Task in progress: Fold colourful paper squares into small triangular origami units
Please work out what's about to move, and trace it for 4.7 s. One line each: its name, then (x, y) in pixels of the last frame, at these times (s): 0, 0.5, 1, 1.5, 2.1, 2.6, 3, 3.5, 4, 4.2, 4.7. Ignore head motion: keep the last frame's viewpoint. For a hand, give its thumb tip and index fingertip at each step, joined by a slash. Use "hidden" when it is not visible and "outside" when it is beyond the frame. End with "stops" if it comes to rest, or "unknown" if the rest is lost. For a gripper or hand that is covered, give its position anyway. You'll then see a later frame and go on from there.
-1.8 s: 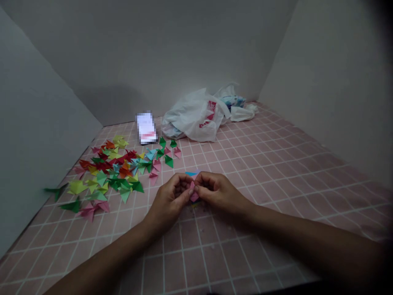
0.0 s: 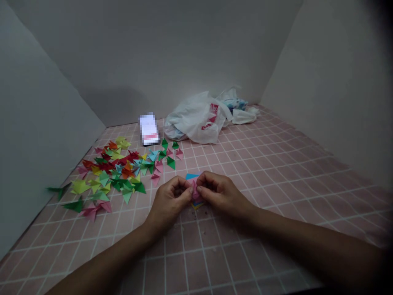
pink folded origami paper: (195, 190) (194, 191) (194, 188) (188, 184) (186, 183) (191, 185) (191, 185) (194, 184) stops
left hand: (195, 187)/(191, 190) (196, 187)/(192, 192) (193, 190)/(191, 193) (195, 188)/(187, 186) (189, 183)/(182, 176) (192, 184)/(184, 184) (193, 184)/(186, 186) (197, 187)/(190, 188) (198, 188)/(191, 190) (198, 188)/(191, 189) (198, 186)/(189, 188)
right hand: (197, 188)/(198, 193) (197, 191)/(197, 196) (198, 192)/(198, 199) (198, 191)/(188, 188) (197, 190)/(185, 184) (197, 187)/(194, 184) (196, 185)/(194, 186) (198, 186)/(199, 190) (199, 185)/(204, 187) (196, 186)/(204, 183) (195, 188)/(200, 179)

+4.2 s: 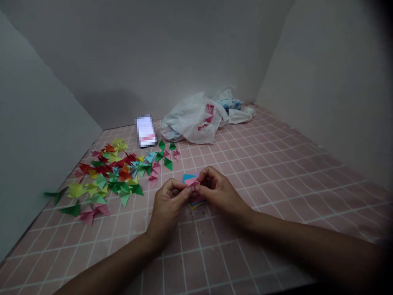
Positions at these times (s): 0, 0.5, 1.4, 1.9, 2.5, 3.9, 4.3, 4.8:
left hand: (194, 188)/(187, 190) (194, 187)/(185, 188) (194, 187)/(186, 189) (194, 188)/(187, 189) (193, 185)/(185, 187) (186, 186)/(191, 184) stops
right hand: (192, 186)/(200, 183) (191, 188)/(197, 180) (196, 185)/(197, 189) (199, 185)/(199, 190) (195, 185)/(199, 183) (192, 184)/(197, 192) stops

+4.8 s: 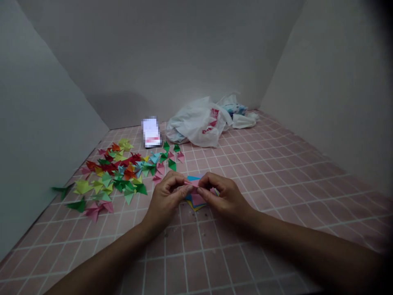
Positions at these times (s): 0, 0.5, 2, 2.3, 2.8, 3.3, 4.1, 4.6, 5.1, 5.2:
left hand: (191, 185)/(190, 188) (191, 187)/(190, 186) (193, 187)/(187, 186) (193, 185)/(190, 184) (194, 188)/(192, 194) (193, 185)/(190, 194) (194, 184)/(187, 197) (195, 188)/(196, 185) (192, 184)/(187, 186) (193, 186)/(187, 184)

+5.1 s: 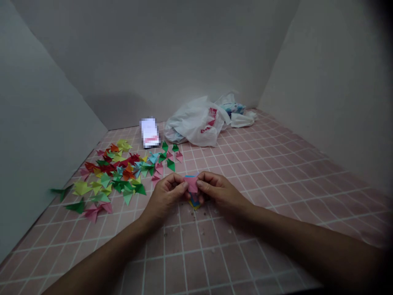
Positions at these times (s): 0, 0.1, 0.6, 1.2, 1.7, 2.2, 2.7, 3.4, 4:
left hand: (190, 183)/(185, 186) (192, 185)/(186, 184) (191, 187)/(185, 180) (191, 191)/(191, 190) (191, 193)/(190, 190) (191, 188)/(190, 192) (193, 192)/(189, 191) (190, 189)/(189, 188) (193, 189)/(187, 187)
right hand: (195, 181)/(198, 189) (195, 181)/(199, 190) (196, 180)/(199, 190) (195, 187)/(198, 186) (196, 189)/(197, 187) (198, 190)/(198, 194) (198, 192)/(197, 196) (200, 192)/(197, 196) (195, 192)/(197, 187)

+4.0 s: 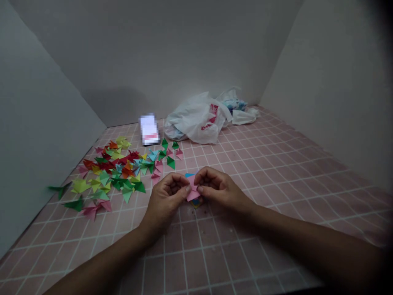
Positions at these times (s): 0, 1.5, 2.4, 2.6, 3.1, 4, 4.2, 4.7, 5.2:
left hand: (193, 187)/(188, 185) (192, 184)/(190, 178) (195, 187)/(193, 184) (192, 186)/(192, 185) (189, 184)/(189, 183) (189, 183)/(187, 191) (190, 185)/(188, 192) stops
right hand: (195, 190)/(197, 185) (197, 187)/(201, 193) (199, 186)/(204, 192) (199, 186)/(202, 193) (197, 186)/(201, 192) (194, 186)/(197, 193) (194, 188)/(201, 197) (197, 182)/(201, 194) (196, 186)/(202, 197)

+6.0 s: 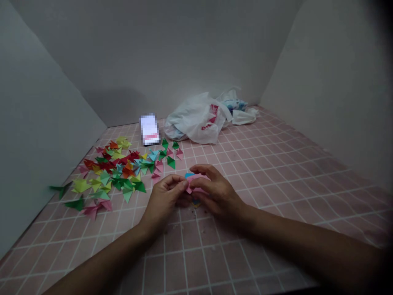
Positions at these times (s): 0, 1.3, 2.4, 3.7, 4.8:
pink folded origami paper: (193, 184) (195, 184) (195, 185) (194, 190) (196, 192)
left hand: (192, 181)/(187, 183) (196, 185)/(190, 187) (194, 185)/(187, 182) (196, 187)/(193, 191) (197, 191)/(194, 194)
right hand: (197, 191)/(190, 190) (198, 185)/(202, 188) (194, 188)/(199, 191) (195, 188)/(198, 195) (197, 190)/(199, 196)

